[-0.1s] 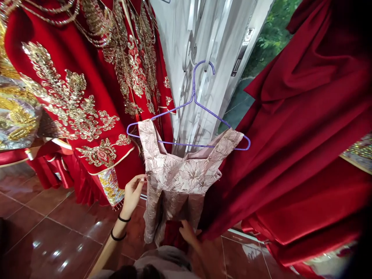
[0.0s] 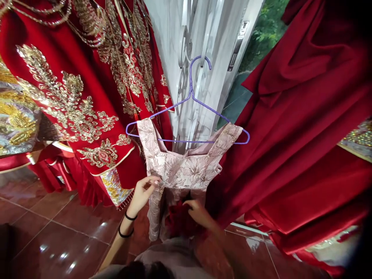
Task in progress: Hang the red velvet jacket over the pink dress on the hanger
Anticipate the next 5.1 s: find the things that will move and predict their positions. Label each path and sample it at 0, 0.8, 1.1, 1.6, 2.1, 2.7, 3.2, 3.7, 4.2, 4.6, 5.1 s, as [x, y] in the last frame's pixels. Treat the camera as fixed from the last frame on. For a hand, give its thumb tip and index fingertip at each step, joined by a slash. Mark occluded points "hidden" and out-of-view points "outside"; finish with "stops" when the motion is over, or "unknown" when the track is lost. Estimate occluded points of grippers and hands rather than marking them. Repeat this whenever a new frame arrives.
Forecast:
red velvet jacket: [180, 220] [184, 181] [182, 191] [187, 184] [189, 182] [174, 202] [110, 221] [52, 227] [122, 172] [123, 159] [145, 149]
left hand: [158, 180]/[160, 178] [169, 167]/[167, 154] [173, 179]/[176, 168] [166, 172]/[164, 177] [142, 155]/[136, 152] [153, 178]/[161, 165] [59, 181]/[60, 180] unknown
right hand: [189, 208]/[180, 209] [199, 144]/[192, 142] [192, 153]/[181, 160] [235, 137]/[212, 133] [235, 144]/[232, 130] [176, 170]/[174, 170] [149, 206]/[148, 206] [97, 190]/[88, 194] [139, 106]/[134, 110] [138, 110]/[131, 108] [166, 91]/[168, 100]

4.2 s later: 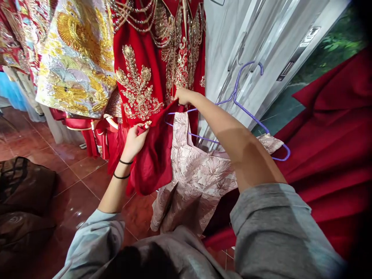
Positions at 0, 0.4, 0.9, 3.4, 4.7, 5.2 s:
red velvet jacket: [152, 153] [156, 143] [178, 138] [195, 134] [210, 139] [211, 148]
purple wire hanger: [231, 118] [231, 118] [231, 118] [233, 112] [235, 107] [235, 107]
left hand: [149, 128]/[148, 130] [148, 109]/[147, 110] [202, 150]/[204, 141] [253, 145]/[249, 131] unknown
right hand: [178, 101]/[173, 104] [179, 104]/[173, 101] [211, 91]/[209, 99] unknown

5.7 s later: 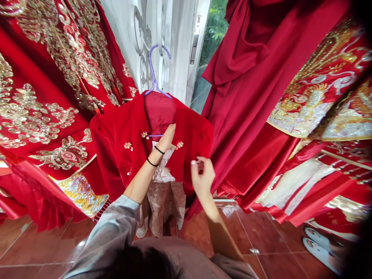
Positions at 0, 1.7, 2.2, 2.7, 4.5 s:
left hand: [187, 139]/[187, 132] [163, 149]/[164, 148] [104, 151]/[102, 153] [154, 155]/[143, 147] [131, 142]/[133, 143]

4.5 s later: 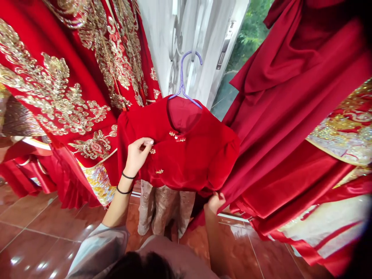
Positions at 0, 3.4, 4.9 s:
pink floral dress: [166, 208] [178, 177] hidden
left hand: [151, 142]/[152, 143] [135, 119]/[134, 106] unknown

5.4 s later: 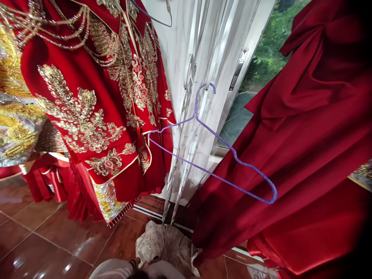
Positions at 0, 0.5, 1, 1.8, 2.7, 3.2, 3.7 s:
pink floral dress: hidden [179, 235] [172, 210] [185, 207] [202, 206] [196, 199] [185, 198]

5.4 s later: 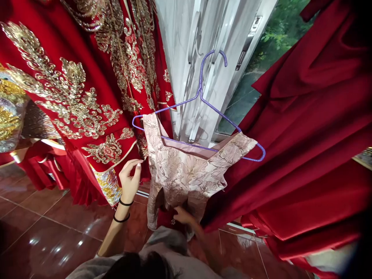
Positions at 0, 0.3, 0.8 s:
red velvet jacket: [170, 219] [181, 191] [177, 180]
left hand: [139, 164]/[143, 163] [163, 182]/[165, 172] [128, 166]/[123, 167]
right hand: [166, 218]/[172, 220] [198, 171]/[193, 169] [227, 150]/[224, 141]

